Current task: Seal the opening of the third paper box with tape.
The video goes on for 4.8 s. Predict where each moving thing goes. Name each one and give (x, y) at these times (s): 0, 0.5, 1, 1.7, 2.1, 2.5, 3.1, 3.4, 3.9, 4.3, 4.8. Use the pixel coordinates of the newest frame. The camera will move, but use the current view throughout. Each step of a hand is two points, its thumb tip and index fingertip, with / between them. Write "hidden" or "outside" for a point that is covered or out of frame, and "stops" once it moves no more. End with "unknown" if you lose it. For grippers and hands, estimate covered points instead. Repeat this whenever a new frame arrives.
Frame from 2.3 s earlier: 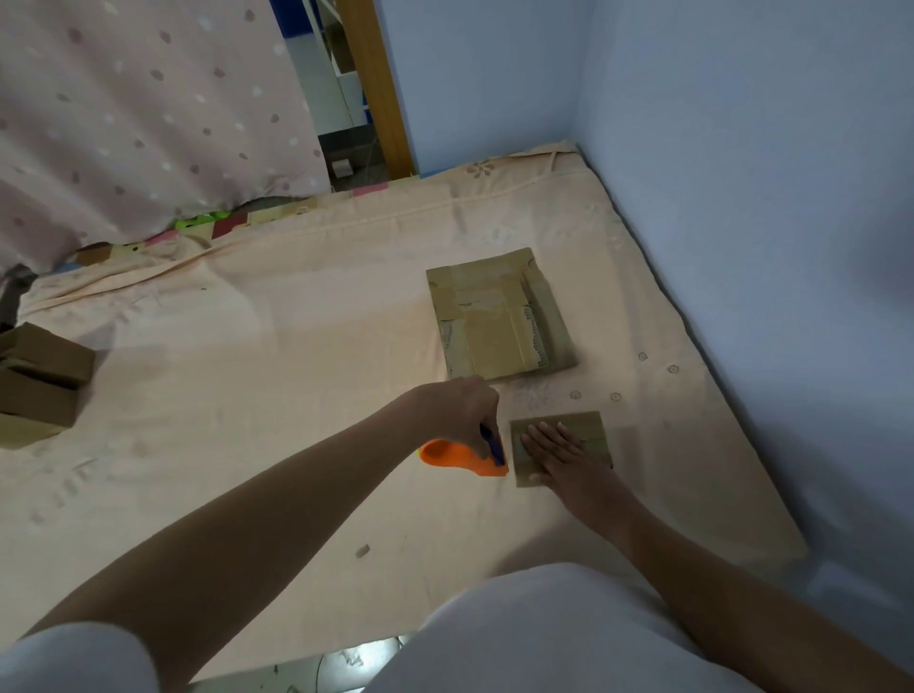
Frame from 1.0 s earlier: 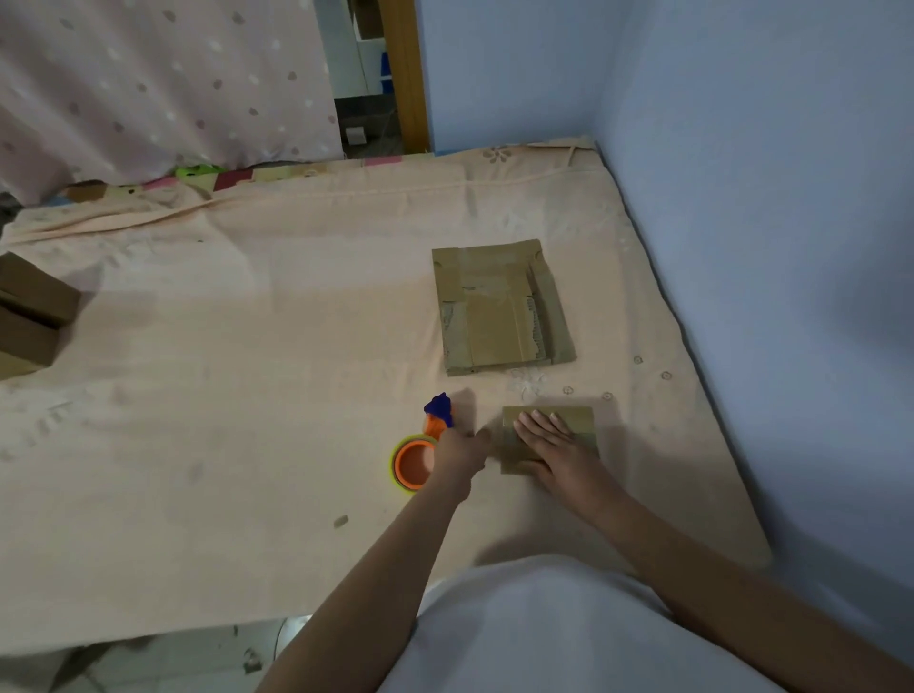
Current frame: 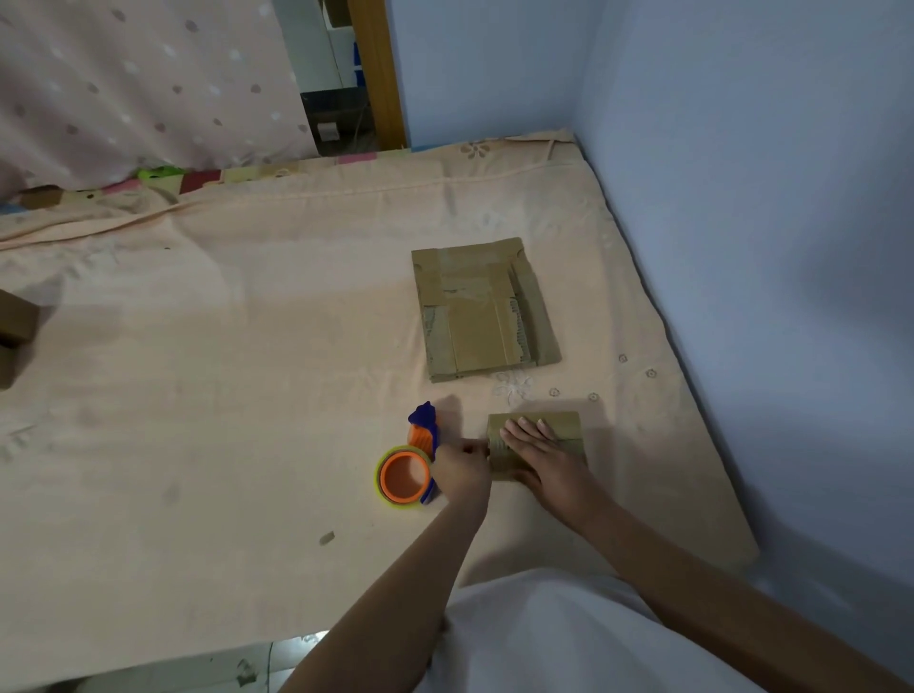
small brown cardboard box: (537, 444) (547, 453) (556, 449) (558, 452) (556, 450) (549, 440) (537, 435) (536, 437) (533, 438) (536, 437) (517, 438)
orange and blue tape dispenser: (411, 459) (411, 459) (411, 459) (411, 459) (411, 459) (411, 459) (411, 459) (411, 459) (412, 453) (411, 445) (415, 438)
left hand: (478, 441)/(484, 452) (481, 443)/(485, 462) (523, 431)/(487, 443) (494, 428)/(489, 453) (507, 423)/(495, 443) (500, 416)/(496, 420) (492, 427)/(490, 415) (496, 429)/(494, 414) (439, 453)/(425, 468) (409, 464)/(413, 468) (422, 464)/(399, 441)
right hand: (509, 466)/(504, 428) (539, 439)/(531, 404) (545, 425)/(575, 443) (572, 420)/(577, 434) (521, 383)/(528, 406) (556, 392)/(546, 410) (538, 406)/(534, 407) (519, 430)/(536, 411) (520, 444)/(535, 422) (515, 440)/(530, 417) (508, 435)/(524, 408)

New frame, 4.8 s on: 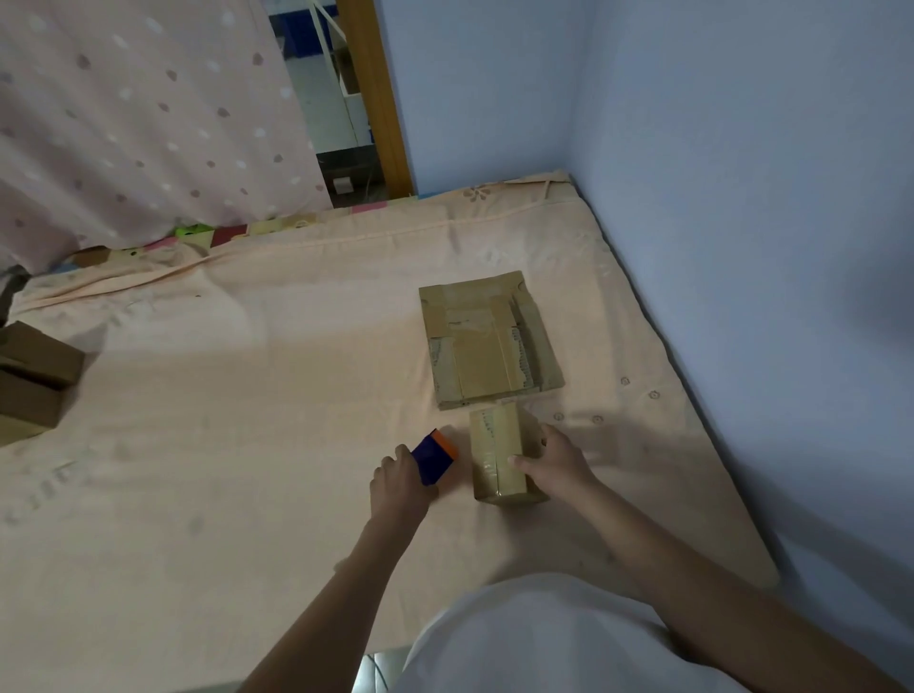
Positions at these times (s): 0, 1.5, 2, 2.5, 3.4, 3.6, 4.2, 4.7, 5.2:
small brown cardboard box: (507, 453) (550, 451) (532, 456) stops
orange and blue tape dispenser: (423, 464) (493, 469) (482, 475) (467, 472) (485, 469) (485, 469) (499, 472) (503, 473) (499, 481)
left hand: (429, 490)/(408, 467) (479, 507)/(485, 456) (460, 515)/(473, 463) (446, 508)/(459, 456) (468, 495)/(474, 431) (469, 497)/(474, 435) (476, 506)/(483, 454) (485, 504)/(502, 459) (477, 514)/(496, 467)
right hand: (511, 458)/(526, 432) (570, 452)/(568, 433) (554, 454)/(543, 449) (520, 455)/(515, 460) (540, 458)/(535, 469) (539, 454)/(535, 464) (557, 457)/(558, 468) (575, 463)/(573, 469) (573, 466)/(568, 470)

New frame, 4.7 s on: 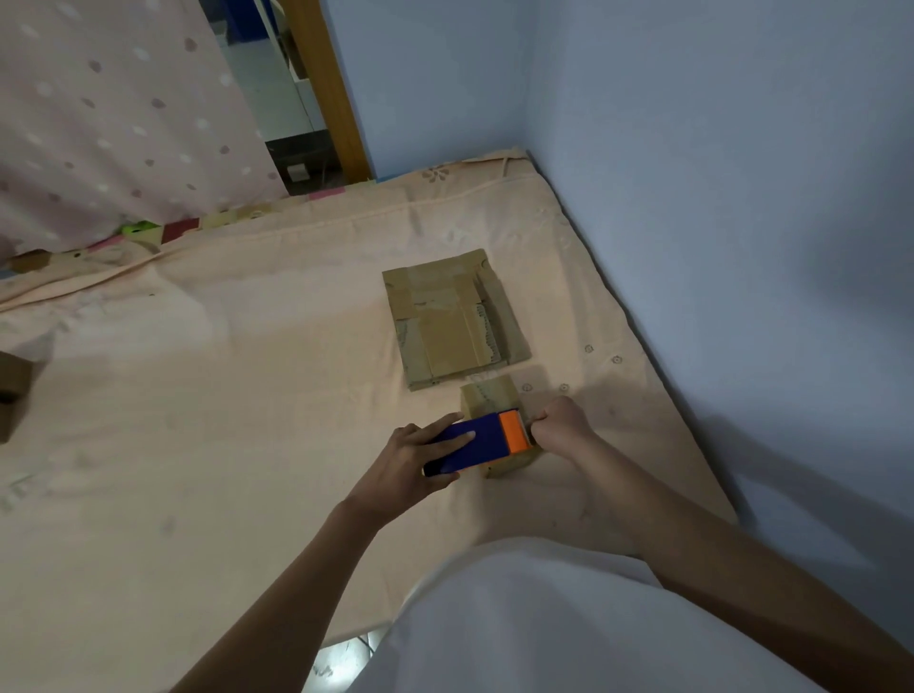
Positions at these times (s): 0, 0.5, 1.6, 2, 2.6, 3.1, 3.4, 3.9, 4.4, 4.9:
orange and blue tape dispenser: (473, 443) (469, 451) (448, 465) (449, 473) (450, 471) (460, 467) (461, 468) (452, 466) (443, 468) (441, 468)
left hand: (458, 476)/(472, 430) (450, 485)/(466, 438) (415, 497)/(440, 452) (418, 506)/(444, 460) (420, 505)/(444, 463) (423, 500)/(451, 460) (430, 501)/(453, 460) (427, 499)/(450, 454) (419, 502)/(443, 460) (415, 500)/(440, 459)
right hand: (543, 429)/(541, 435) (542, 432)/(536, 436) (531, 440)/(532, 450) (539, 450)/(536, 457) (539, 443)/(544, 449) (541, 442)/(554, 435) (534, 435)/(540, 447) (511, 444)/(528, 441) (510, 443)/(529, 432) (504, 448)/(468, 396)

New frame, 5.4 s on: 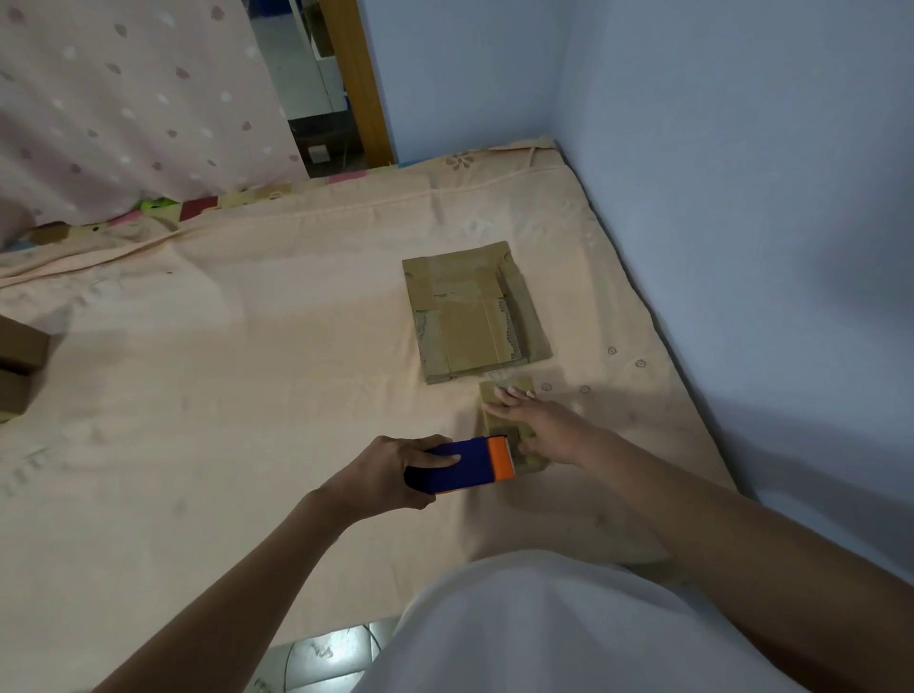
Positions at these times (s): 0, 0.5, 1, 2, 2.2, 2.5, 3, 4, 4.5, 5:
orange and blue tape dispenser: (460, 466) (426, 471) (421, 471) (400, 454) (400, 424) (399, 451) (400, 459) stops
left hand: (429, 496)/(454, 453) (392, 505)/(423, 459) (387, 499)/(420, 458) (415, 447)/(418, 425) (409, 442)/(401, 428) (399, 489)/(416, 473) (484, 460)/(484, 464) (483, 457)/(478, 462) (473, 468)/(502, 446) (487, 466)/(503, 440)
right hand: (522, 443)/(486, 398) (516, 450)/(486, 399) (515, 449)/(486, 397) (515, 446)/(486, 399) (511, 447)/(486, 397) (512, 447)/(486, 395) (512, 447)/(485, 394) (510, 448)/(483, 397) (537, 427)/(509, 394) (556, 465)/(534, 415)

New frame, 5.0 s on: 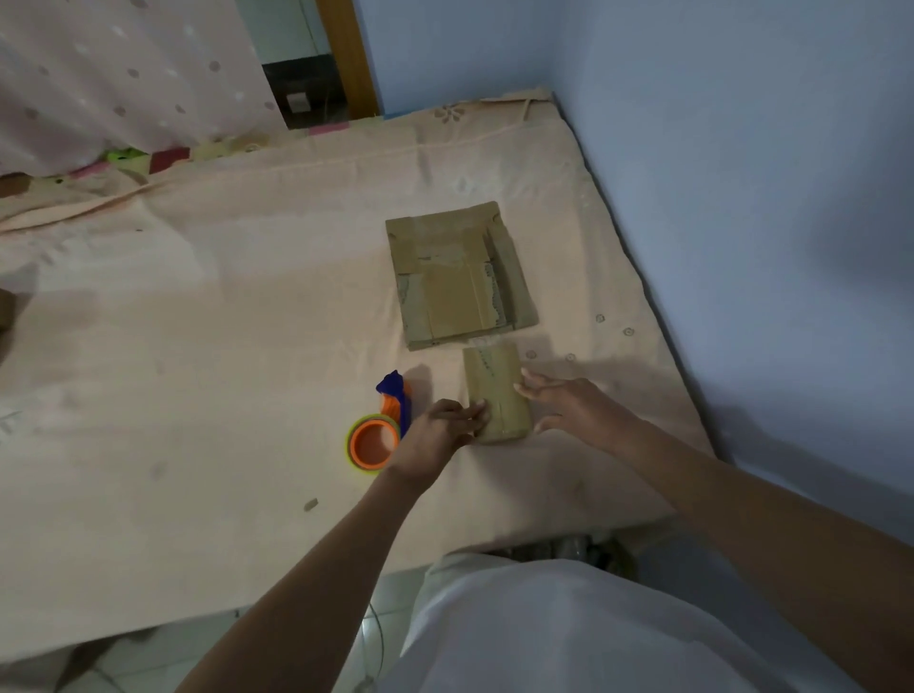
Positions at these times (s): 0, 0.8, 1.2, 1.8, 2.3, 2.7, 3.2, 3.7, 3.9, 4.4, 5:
left hand: (467, 435)/(485, 409) (481, 444)/(486, 411) (461, 429)/(475, 409) (482, 424)/(481, 408) (473, 444)/(466, 418) (479, 441)/(470, 412) (484, 435)/(475, 396) (493, 423)/(478, 423) (499, 431)/(478, 412) (494, 435)/(476, 403) (492, 433)/(476, 403)
right hand: (537, 434)/(517, 384) (531, 436)/(519, 381) (518, 419)/(520, 382) (531, 416)/(520, 381) (544, 411)/(521, 379) (551, 410)/(522, 375) (547, 415)/(518, 378) (516, 426)/(520, 382) (512, 430)/(519, 383) (517, 429)/(516, 378) (534, 429)/(518, 379)

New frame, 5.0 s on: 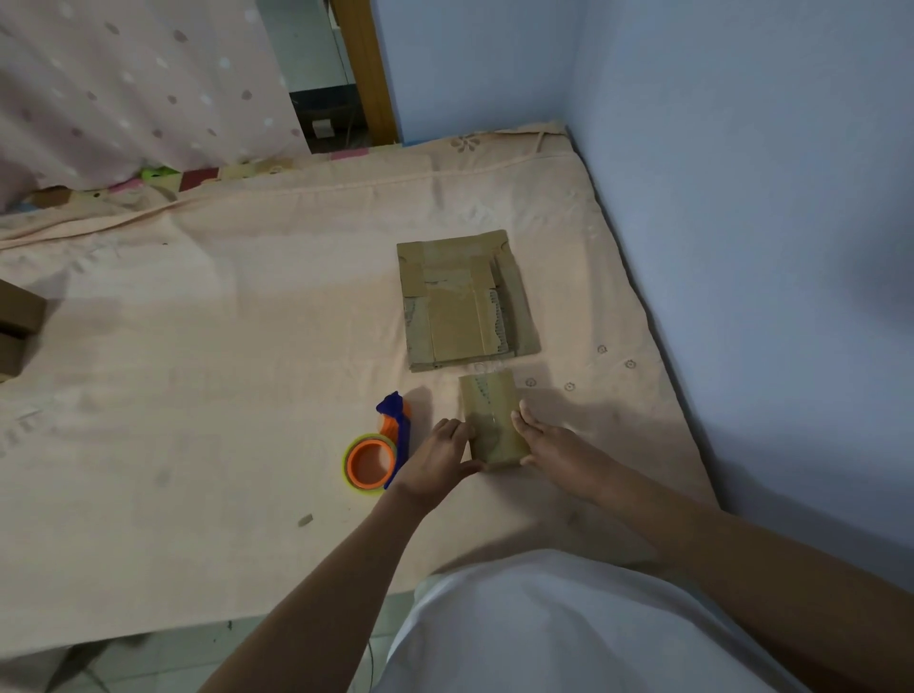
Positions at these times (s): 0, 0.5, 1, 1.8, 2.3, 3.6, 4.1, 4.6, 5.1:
orange and blue tape dispenser: (378, 446) (378, 446) (378, 446) (378, 446) (378, 446) (378, 446) (379, 439) (409, 403) (458, 432)
left hand: (486, 458)/(472, 427) (481, 457)/(475, 432) (469, 446)/(471, 427) (485, 395)/(485, 368) (460, 420)/(466, 408) (477, 438)/(475, 408) (403, 455)/(382, 459) (413, 427)/(399, 428) (453, 480)/(440, 443)
right hand: (529, 456)/(515, 404) (521, 457)/(512, 408) (530, 442)/(522, 407) (545, 449)/(531, 438) (544, 410)/(536, 387) (500, 430)/(511, 376) (483, 436)/(495, 384) (498, 425)/(495, 385) (514, 411)/(498, 391)

